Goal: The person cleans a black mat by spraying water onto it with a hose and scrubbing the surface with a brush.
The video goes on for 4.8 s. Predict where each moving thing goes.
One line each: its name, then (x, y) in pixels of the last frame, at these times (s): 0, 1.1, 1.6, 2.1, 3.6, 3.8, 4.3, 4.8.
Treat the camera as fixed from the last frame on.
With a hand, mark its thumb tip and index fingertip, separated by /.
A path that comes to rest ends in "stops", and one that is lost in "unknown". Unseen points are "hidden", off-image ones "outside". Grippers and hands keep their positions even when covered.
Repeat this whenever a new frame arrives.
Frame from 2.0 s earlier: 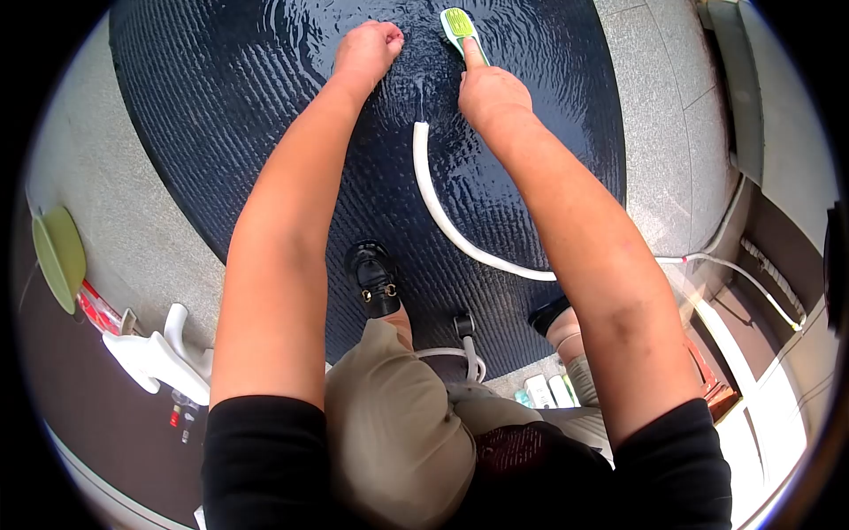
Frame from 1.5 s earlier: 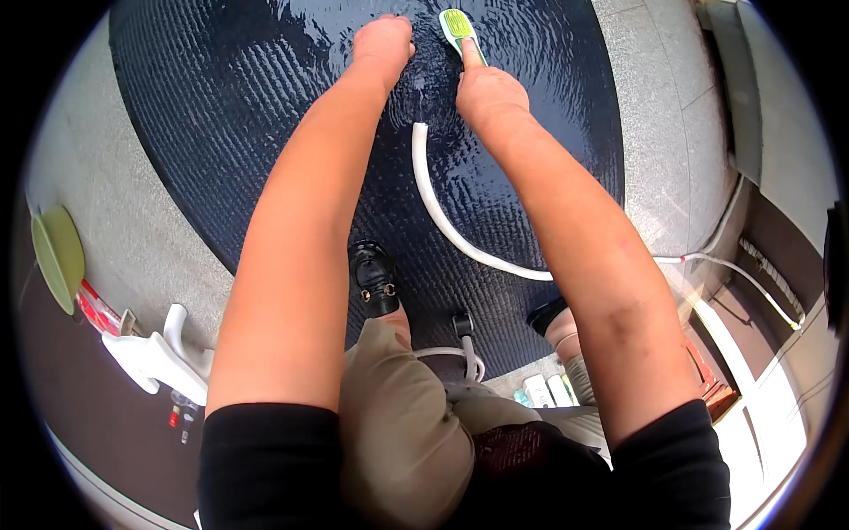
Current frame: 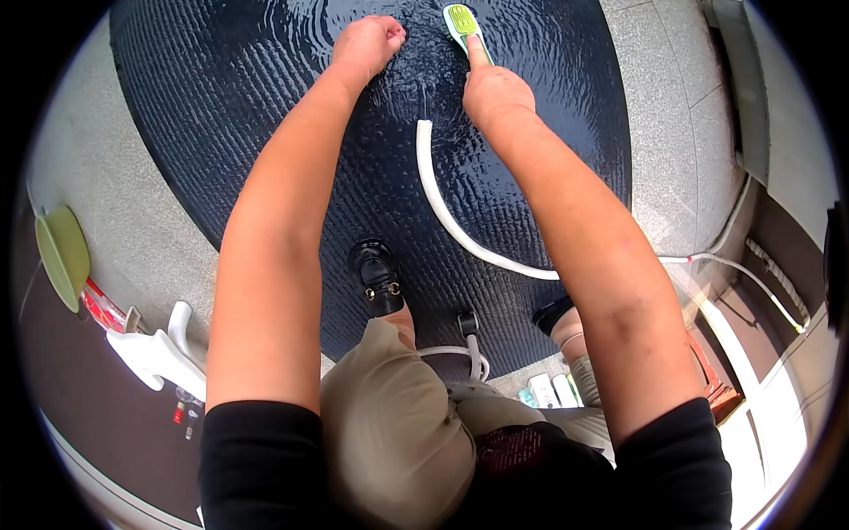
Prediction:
white water hose: (480, 252) (480, 252) (482, 260) (467, 278) (646, 400) (596, 319) (592, 233) (566, 208)
green and white scrub brush: (470, 36) hidden (475, 32) (472, 216) (676, 270) (621, 219) (566, 13) outside
left hand: (399, 37)/(394, 33) (417, 29)/(417, 31) (447, 119)/(418, 126) (408, 176)/(401, 181) (487, 85)/(512, 110) (519, 116)/(532, 143) (522, 75)/(528, 97) (494, 73)/(497, 92)

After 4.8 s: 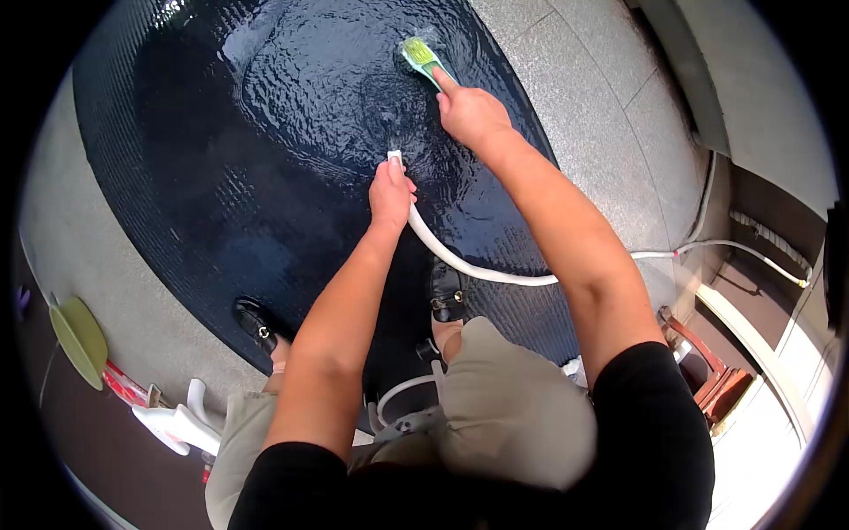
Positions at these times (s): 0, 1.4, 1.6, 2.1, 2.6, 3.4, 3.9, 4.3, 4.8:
white water hose: (475, 272) (448, 244) (453, 245) (455, 244) (471, 253) stops
green and white scrub brush: (431, 66) (416, 130) (370, 54) (375, 56) (431, 96) (412, 23) (446, 29) (496, 136) (506, 118)
left hand: (394, 159)/(405, 173) (375, 146)/(386, 159) (375, 150)/(386, 162) (375, 147)/(386, 158) (407, 138)/(409, 157) stops
right hand: (444, 98)/(441, 74) (436, 173)/(422, 140) (386, 92)/(378, 68) (387, 87)/(383, 61) (447, 134)/(438, 102) (423, 59)/(421, 34) (452, 59)/(452, 34) (509, 175)/(502, 143) (517, 159)/(513, 127)

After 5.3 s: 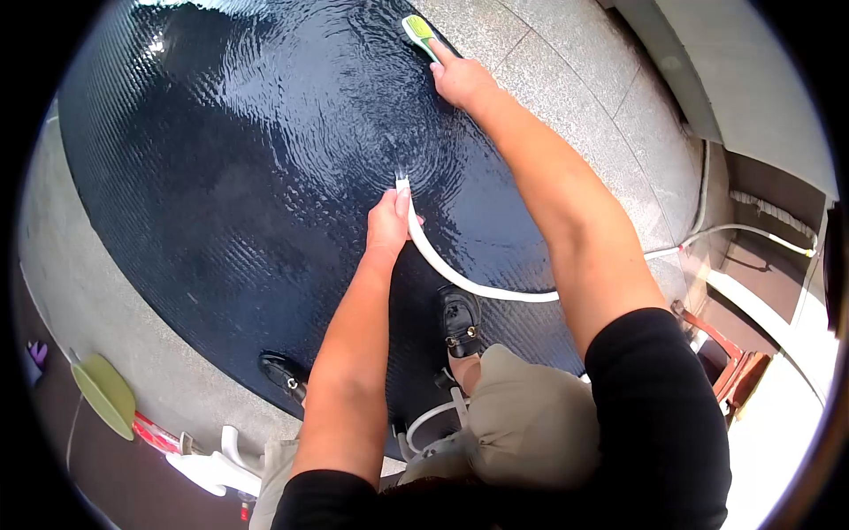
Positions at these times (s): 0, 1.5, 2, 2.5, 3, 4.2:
white water hose: (478, 290) (501, 341) (479, 304) (458, 297) (452, 299) (424, 299)
green and white scrub brush: (428, 41) (527, 238) (472, 217) (402, 160) (345, 145) (319, 201)
left hand: (407, 190)/(410, 203) (443, 243)/(443, 256) (378, 224)/(395, 235) (358, 237)/(375, 245) (360, 236)/(369, 247) (331, 244)/(337, 252)
right hand: (434, 65)/(433, 39) (537, 268)/(531, 241) (497, 263)/(485, 236) (434, 214)/(423, 183) (364, 180)/(353, 151) (348, 232)/(325, 203)

